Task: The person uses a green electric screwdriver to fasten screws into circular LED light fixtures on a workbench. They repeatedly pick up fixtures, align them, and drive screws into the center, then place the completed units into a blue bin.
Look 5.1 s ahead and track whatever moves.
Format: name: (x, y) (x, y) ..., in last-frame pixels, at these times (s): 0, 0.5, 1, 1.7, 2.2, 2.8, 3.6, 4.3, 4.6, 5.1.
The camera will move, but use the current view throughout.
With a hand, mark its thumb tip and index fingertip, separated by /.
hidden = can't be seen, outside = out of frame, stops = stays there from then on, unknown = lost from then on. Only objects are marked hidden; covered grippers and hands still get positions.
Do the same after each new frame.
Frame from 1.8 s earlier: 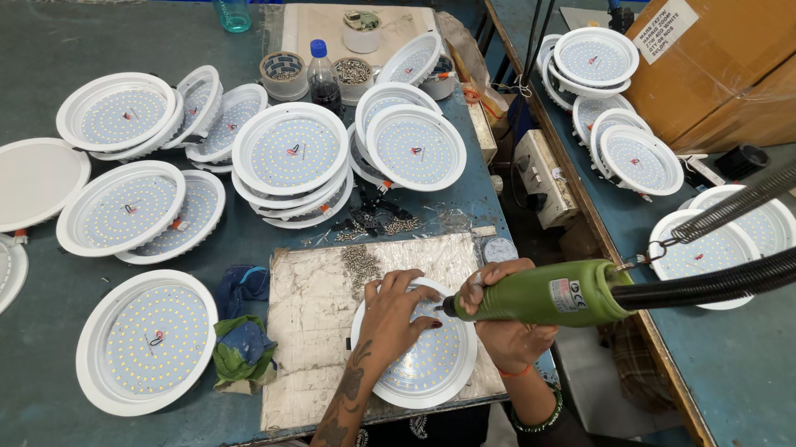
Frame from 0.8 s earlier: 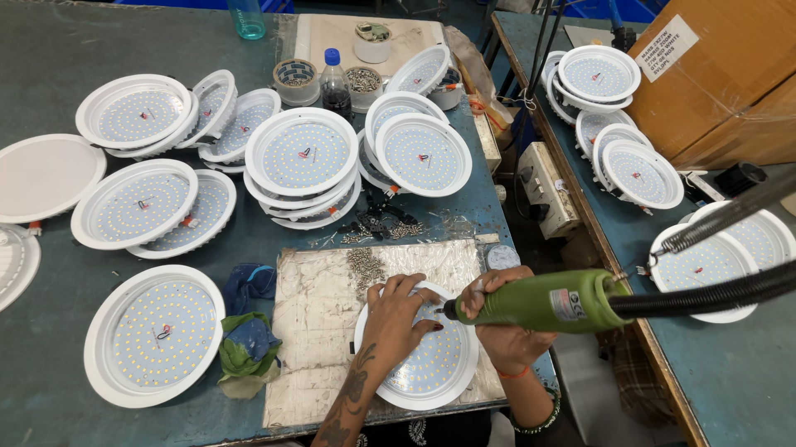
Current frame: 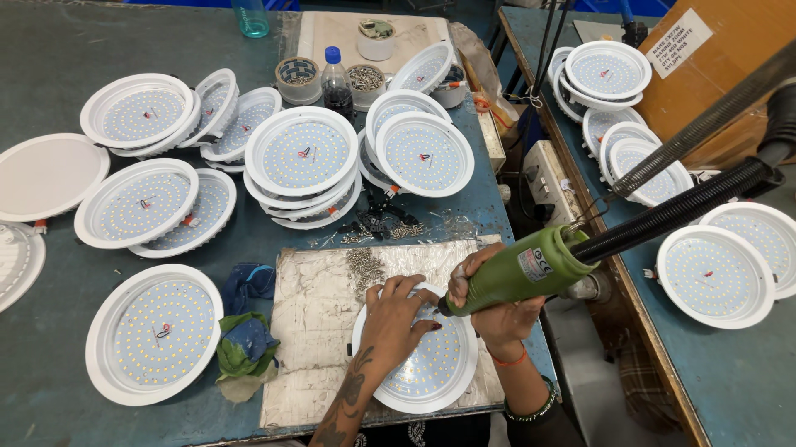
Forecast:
green electric screwdriver: (517, 271) (505, 267) (581, 265) (576, 279) (574, 282) (574, 279) (554, 276) (549, 280) (543, 278) (488, 286)
small metal screw: hidden hidden hidden hidden hidden hidden (418, 334) (416, 337) (402, 353) (378, 358)
left hand: (437, 328)/(436, 302) (439, 330)/(435, 303) (362, 279)/(367, 266) (367, 262)/(365, 261) (374, 273)/(374, 267) (403, 329)/(378, 306) (416, 339)/(398, 329) (410, 342)/(396, 314) (411, 346)/(390, 299) (372, 338)/(368, 336)
right hand: (546, 302)/(475, 271) (532, 291)/(462, 275) (623, 293)/(526, 280) (614, 308)/(522, 283) (616, 313)/(516, 284) (630, 309)/(510, 281) (611, 317)/(490, 292) (601, 322)/(484, 295) (596, 320)/(479, 294) (531, 317)/(439, 293)

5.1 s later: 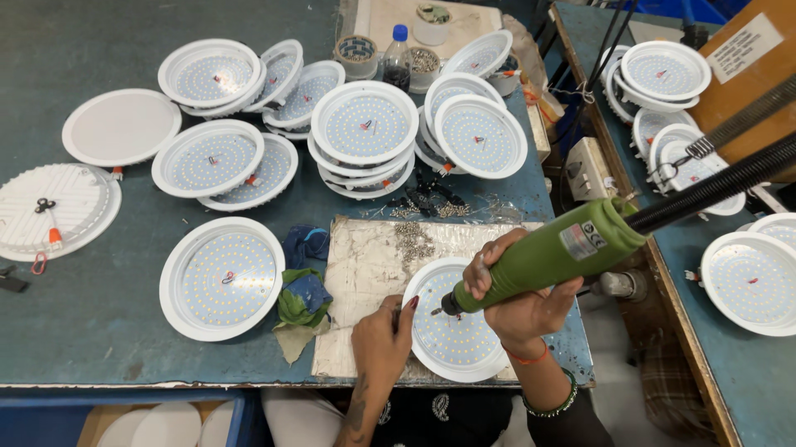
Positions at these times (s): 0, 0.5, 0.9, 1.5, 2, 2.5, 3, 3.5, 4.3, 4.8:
green electric screwdriver: (547, 256) (548, 292) (545, 330) (511, 333) (509, 361) (513, 382) (536, 367) (631, 305) (636, 294) (588, 147)
small metal screw: (434, 312) (438, 337) (433, 341) hidden hidden hidden hidden hidden hidden hidden
left hand: (414, 303)/(407, 302) (422, 306)/(412, 297) (415, 302)/(409, 292) (413, 303)/(410, 293) (414, 304)/(410, 295) (414, 304)/(411, 300) (410, 306)/(408, 295) (435, 321)/(410, 302) (443, 318)/(410, 305) (442, 321)/(408, 308)
right hand: (590, 285)/(494, 260) (591, 329)/(500, 303) (582, 367)/(495, 329) (547, 369)/(463, 333) (543, 384)/(457, 350) (531, 383)/(456, 362) (568, 388)/(476, 349) (708, 351)/(586, 316) (715, 331)/(590, 314) (461, 325)/(523, 255)

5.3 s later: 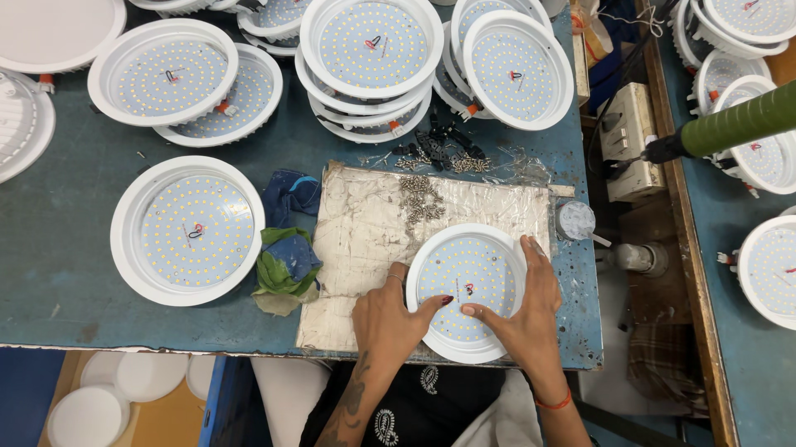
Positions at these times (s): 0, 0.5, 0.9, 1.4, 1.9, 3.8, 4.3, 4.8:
green electric screwdriver: (752, 122) (752, 122) (752, 122) (752, 122) (752, 122) outside outside (744, 346)
round white LED light fixture: (468, 293) (468, 292) (473, 293) (474, 291) (470, 288) (456, 265) (474, 294) (478, 291)
left hand: (448, 298)/(411, 279) (448, 299)/(412, 276) (445, 297)/(407, 268) (466, 306)/(436, 265) (467, 347)/(485, 313) (480, 325)/(508, 310) (473, 358)/(499, 326) (484, 352)/(503, 322)
right hand: (461, 313)/(528, 241) (463, 309)/(524, 240) (493, 300)/(539, 249) (501, 298)/(528, 266) (505, 289)/(530, 265) outside outside/(660, 290) (784, 409)/(621, 316)

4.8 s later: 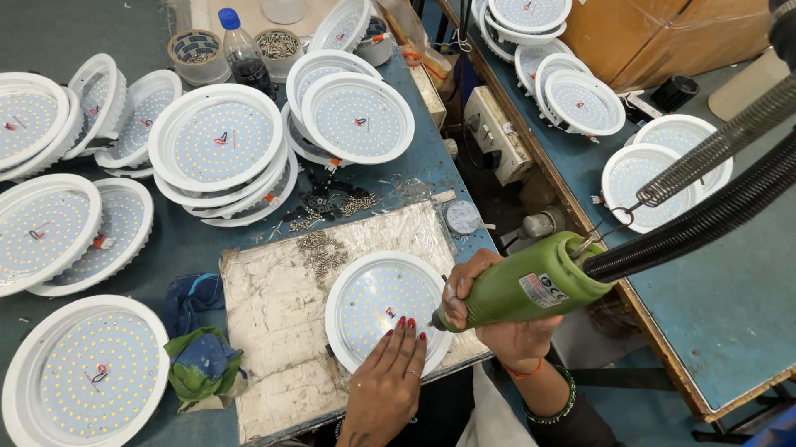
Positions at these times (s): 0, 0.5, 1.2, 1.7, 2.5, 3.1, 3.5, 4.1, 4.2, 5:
green electric screwdriver: (525, 284) (467, 303) (530, 272) (588, 245) (611, 240) (547, 272) (530, 275) (515, 241) (517, 237) (527, 245)
left hand: (413, 369)/(417, 335) (412, 371)/(415, 336) (413, 373)/(416, 342) (428, 365)/(422, 333) (345, 332)/(327, 311) (411, 383)/(408, 347) (404, 370)/(408, 347) (406, 366)/(407, 347) (406, 366)/(407, 347) (404, 387)/(409, 358)
right hand: (564, 319)/(467, 294) (497, 337)/(427, 309) (578, 302)/(477, 292) (641, 277)/(525, 263) (664, 276)/(542, 260) (582, 301)/(487, 279) (558, 300)/(473, 282) (450, 279)/(461, 271) (456, 278)/(459, 271) (465, 285)/(479, 270)

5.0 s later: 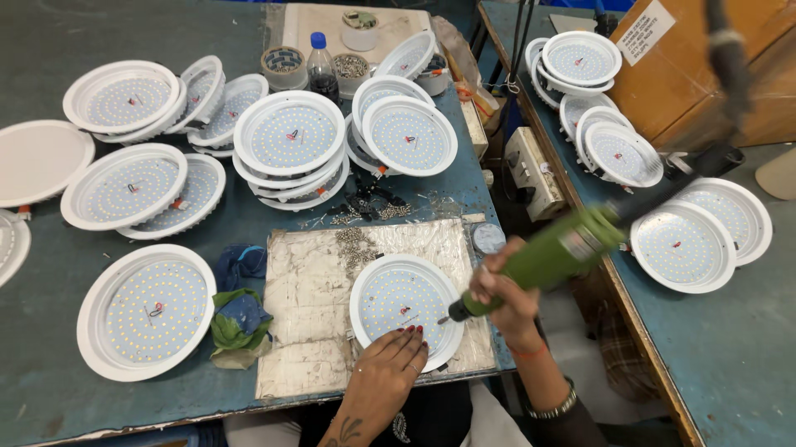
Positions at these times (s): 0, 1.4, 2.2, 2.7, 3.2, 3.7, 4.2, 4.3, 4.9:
green electric screwdriver: (547, 257) (484, 258) (530, 265) (634, 255) (621, 271) (608, 262) (601, 261) stops
left hand: (412, 368)/(421, 343) (417, 362)/(419, 350) (415, 365)/(420, 341) (415, 359)/(422, 340) (420, 352)/(423, 339) (421, 350)/(431, 324) (421, 345)/(430, 326) (421, 345)/(430, 326) (408, 362)/(401, 319)
right hand: (483, 279)/(497, 268) (441, 296)/(452, 277) (466, 289)/(478, 271) (538, 274)/(549, 253) (535, 284)/(547, 261) (549, 268)/(547, 246) (554, 261)/(555, 242) (554, 262)/(553, 242) (576, 257)/(568, 236)

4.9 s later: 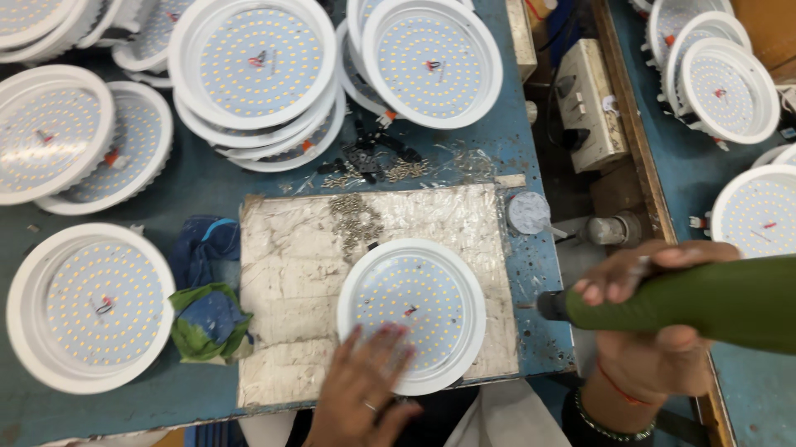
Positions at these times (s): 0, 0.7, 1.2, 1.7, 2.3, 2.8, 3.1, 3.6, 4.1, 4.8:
green electric screwdriver: (703, 304) (714, 200) (714, 200) (714, 200) (714, 200) outside (741, 196) (775, 234) (764, 284) (730, 301)
left hand: (409, 390)/(404, 342) (368, 321)/(353, 291) (407, 324)/(367, 274) (412, 322)/(368, 278) (405, 321)/(366, 275) (346, 236)/(353, 230) (360, 219)/(359, 213) (373, 214)/(375, 207) (450, 309)/(448, 283) (464, 347)/(466, 315)
right hand: (684, 335)/(663, 279) (509, 308)/(534, 256) (457, 311)/(454, 281) (454, 305)/(457, 279) (480, 315)/(481, 275) outside/(706, 174) (711, 296)/(657, 195) outside/(740, 238) outside/(727, 338) outside/(635, 350)

